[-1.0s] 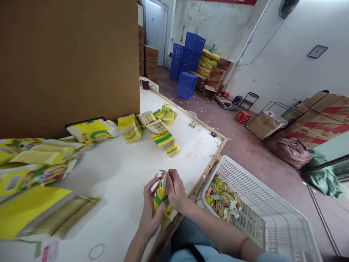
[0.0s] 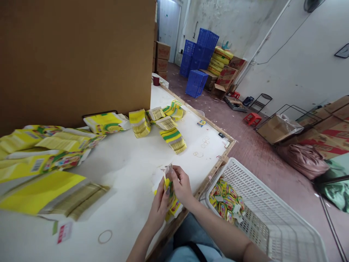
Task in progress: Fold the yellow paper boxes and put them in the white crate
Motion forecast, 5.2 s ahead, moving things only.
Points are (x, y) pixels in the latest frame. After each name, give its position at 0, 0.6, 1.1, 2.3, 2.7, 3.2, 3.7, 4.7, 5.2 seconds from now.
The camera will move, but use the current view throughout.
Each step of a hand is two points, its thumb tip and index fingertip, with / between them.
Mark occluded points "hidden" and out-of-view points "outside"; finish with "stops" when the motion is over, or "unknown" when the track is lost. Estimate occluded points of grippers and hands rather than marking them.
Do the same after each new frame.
yellow paper box: (168, 185) (169, 191) (173, 201) (172, 192) (172, 191) (223, 181) hidden hidden hidden
stack of flat yellow box blanks: (173, 207) (173, 207) (173, 207) (173, 207) (173, 207) (173, 207) (175, 196) (170, 209) (166, 210)
left hand: (167, 191)/(168, 177) (164, 187)/(161, 175) (167, 188)/(166, 183) (171, 196)/(166, 178) (171, 195)/(166, 175) (149, 183)/(145, 172) (167, 182)/(154, 170) (153, 198)/(144, 186) (92, 218)/(65, 220)
right hand: (171, 170)/(166, 171) (173, 178)/(178, 169) (173, 177)/(172, 180) (172, 189)/(167, 173) (172, 186)/(167, 171) (218, 171)/(218, 163) (166, 186)/(168, 168) (164, 196)/(163, 179) (162, 200)/(162, 182)

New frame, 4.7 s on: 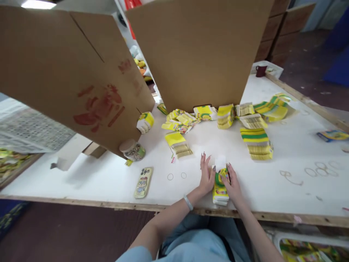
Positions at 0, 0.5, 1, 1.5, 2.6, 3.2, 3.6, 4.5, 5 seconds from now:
yellow paper box: (221, 183) (221, 183) (221, 183) (221, 183) (221, 183) (221, 183) (221, 183) (205, 181) (208, 179)
stack of flat yellow box blanks: (221, 186) (218, 185) (208, 189) (206, 187) stops
left hand: (212, 169)/(210, 157) (183, 155)/(176, 149) (180, 156)/(175, 151) (187, 171)/(182, 161) (173, 153)/(169, 145) (200, 162)/(197, 155) (205, 154)/(203, 149) (199, 156)/(196, 163) (198, 156)/(202, 162)
right hand: (222, 175)/(227, 164) (219, 177)/(225, 165) (211, 178)/(222, 164) (232, 186)/(243, 172) (261, 184)/(264, 174) (244, 176)/(246, 174) (205, 178)/(213, 180) (207, 172)/(210, 178) (207, 173)/(210, 178)

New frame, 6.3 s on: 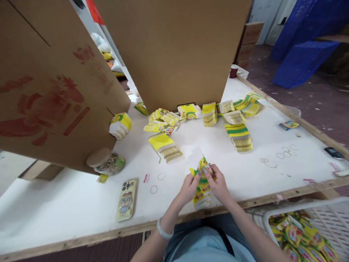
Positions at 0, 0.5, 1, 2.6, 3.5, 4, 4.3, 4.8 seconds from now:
yellow paper box: (201, 170) (198, 179) (204, 182) (196, 188) (203, 226) (207, 231) (208, 233) (208, 238)
left hand: (202, 172)/(205, 178) (200, 187)/(203, 194) (205, 194)/(204, 171) (191, 182)/(193, 175) (193, 208)/(185, 191) (200, 218)/(193, 197) (202, 218)/(202, 218) (198, 218)/(203, 206)
right hand: (205, 171)/(205, 173) (202, 176)/(201, 167) (209, 176)/(203, 168) (199, 176)/(193, 172) (208, 208)/(207, 197) (211, 207)/(207, 215) (209, 207)/(208, 214) (207, 231)/(201, 212)

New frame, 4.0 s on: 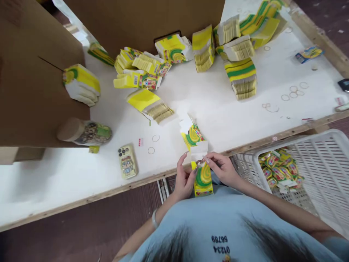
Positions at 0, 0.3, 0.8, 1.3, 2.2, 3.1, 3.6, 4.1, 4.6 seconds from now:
yellow paper box: (202, 176) (204, 177) (203, 180) (202, 178) (240, 132) stops
yellow paper box: hidden hidden hidden (194, 139) (194, 139) (193, 141) (195, 139) (193, 141) (202, 169)
left hand: (195, 170)/(187, 153) (197, 170)/(197, 168) (193, 170)/(198, 158) (191, 165)/(193, 150) (183, 118)/(178, 110) (193, 146)/(187, 119) (194, 152)/(194, 135) (188, 140)/(193, 137) (194, 163)/(194, 149)
right hand: (205, 160)/(201, 166) (204, 160)/(203, 165) (203, 178)/(196, 164) (203, 168)/(195, 165) (191, 133)/(191, 121) (200, 130)/(195, 125) (198, 135)/(189, 127) (197, 131)/(194, 128) (205, 158)/(202, 153)

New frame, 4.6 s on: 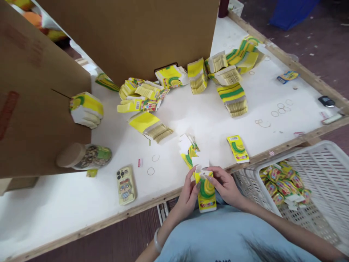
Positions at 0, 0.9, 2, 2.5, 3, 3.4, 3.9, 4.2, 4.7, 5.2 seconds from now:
yellow paper box: (206, 191) (209, 205) (232, 156) (225, 150) stops
yellow paper box: hidden (196, 158) (196, 158) (196, 158) (197, 159) (198, 161) (206, 191) (212, 204) stops
left hand: (198, 185)/(196, 169) (202, 195)/(202, 180) (189, 145)/(180, 134) (182, 134)/(182, 137) (199, 172)/(190, 143) (196, 169)/(197, 156) (198, 187)/(189, 167) (203, 196)/(203, 184) (204, 194)/(205, 180) (199, 187)/(204, 173)
right hand: (208, 180)/(205, 173) (209, 205)/(201, 183) (238, 147)/(231, 139) (209, 144)/(213, 128) (203, 155)/(200, 145) (204, 159)/(201, 156) (210, 183)/(209, 173) (215, 186)/(211, 186) (212, 201)/(205, 182) (217, 189)/(209, 183)

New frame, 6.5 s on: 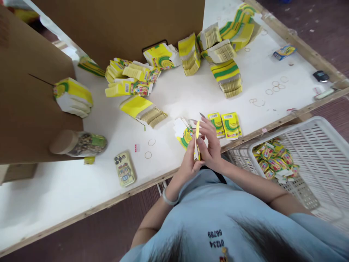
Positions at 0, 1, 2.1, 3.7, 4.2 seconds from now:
yellow paper box: (197, 141) (206, 178) (220, 122) (216, 123) (216, 123)
yellow paper box: hidden (189, 139) (189, 139) (198, 166) (201, 176)
left hand: (205, 162)/(199, 136) (194, 171)/(194, 154) (178, 120)/(174, 123) (190, 162)/(188, 151) (192, 168)/(197, 156)
right hand: (199, 139)/(191, 132) (209, 173)/(203, 164) (214, 112)/(211, 109) (200, 156)/(197, 155) (203, 183)/(195, 165)

